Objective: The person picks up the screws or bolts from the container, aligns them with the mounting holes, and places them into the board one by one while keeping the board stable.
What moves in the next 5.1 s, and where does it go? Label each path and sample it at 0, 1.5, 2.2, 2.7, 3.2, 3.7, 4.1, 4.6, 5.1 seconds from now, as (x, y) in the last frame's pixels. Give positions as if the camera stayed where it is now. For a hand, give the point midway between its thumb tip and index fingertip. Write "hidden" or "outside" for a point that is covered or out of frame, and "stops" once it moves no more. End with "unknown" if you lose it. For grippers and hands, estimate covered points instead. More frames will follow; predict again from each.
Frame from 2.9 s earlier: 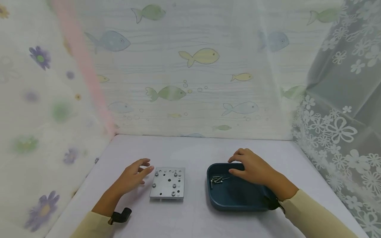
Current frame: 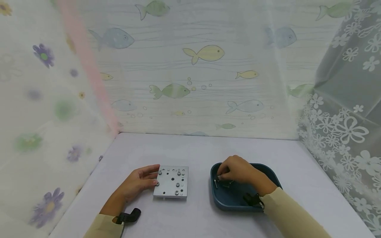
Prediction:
large silver bolt: (219, 178) (192, 165) (178, 171) (173, 176) (172, 177) hidden hidden hidden (173, 178)
right hand: (217, 177) (190, 163) (175, 168) (170, 171) (169, 173) (169, 176) (170, 178) (171, 176) (175, 167)

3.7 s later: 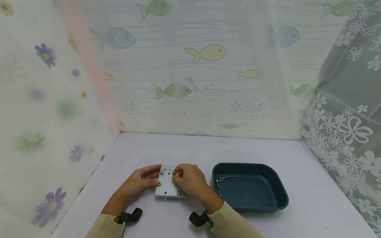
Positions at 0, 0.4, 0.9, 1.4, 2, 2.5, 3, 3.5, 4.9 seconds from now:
right hand: (171, 176) (171, 178) (172, 176) (177, 167) (198, 163) (211, 169) (217, 179) (217, 184) (223, 177)

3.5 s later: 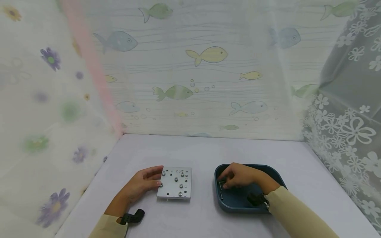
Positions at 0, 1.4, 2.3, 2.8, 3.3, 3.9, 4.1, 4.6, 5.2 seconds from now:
medium silver bolt: (221, 182) (225, 180) (218, 168) (207, 173) (197, 180) (189, 186) (187, 189) stops
right hand: (219, 185) (224, 178) (216, 167) (206, 172) (196, 178) (187, 185) (185, 186) (183, 189) (183, 190)

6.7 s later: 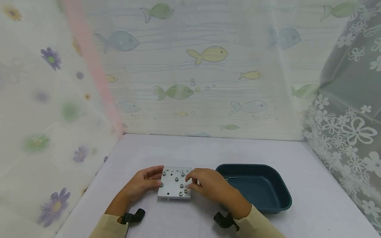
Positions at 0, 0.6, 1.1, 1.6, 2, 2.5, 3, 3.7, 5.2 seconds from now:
thin silver screw: (226, 181) (226, 181) (226, 181) (226, 181) (226, 181) (225, 181) (225, 182) (225, 184) (190, 167)
right hand: (185, 184) (203, 176) (219, 172) (228, 176) (229, 179) (222, 181) (220, 181) (221, 177) (189, 164)

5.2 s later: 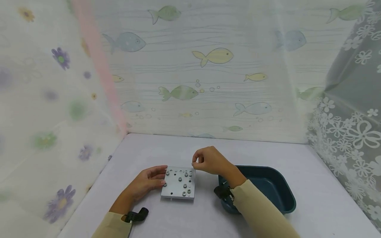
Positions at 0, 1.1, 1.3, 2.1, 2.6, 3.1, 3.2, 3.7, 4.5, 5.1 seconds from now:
thin silver screw: (194, 167) (190, 173) stops
right hand: (192, 164) (188, 167) (190, 169) (190, 172) (190, 172) (195, 165) (198, 165) (212, 169) (224, 193) (226, 198)

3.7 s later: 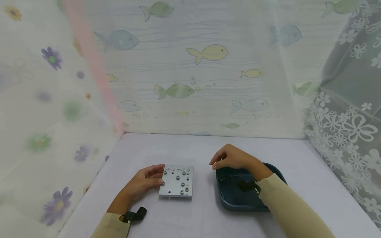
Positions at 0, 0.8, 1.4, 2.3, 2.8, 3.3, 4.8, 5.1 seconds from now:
small silver screw: (223, 196) (224, 195) (225, 194) (225, 190) (224, 181) (220, 174) (177, 178) (173, 181)
right hand: (210, 167) (222, 190) (224, 195) (222, 190) (221, 182) (218, 174) (176, 177) (171, 180)

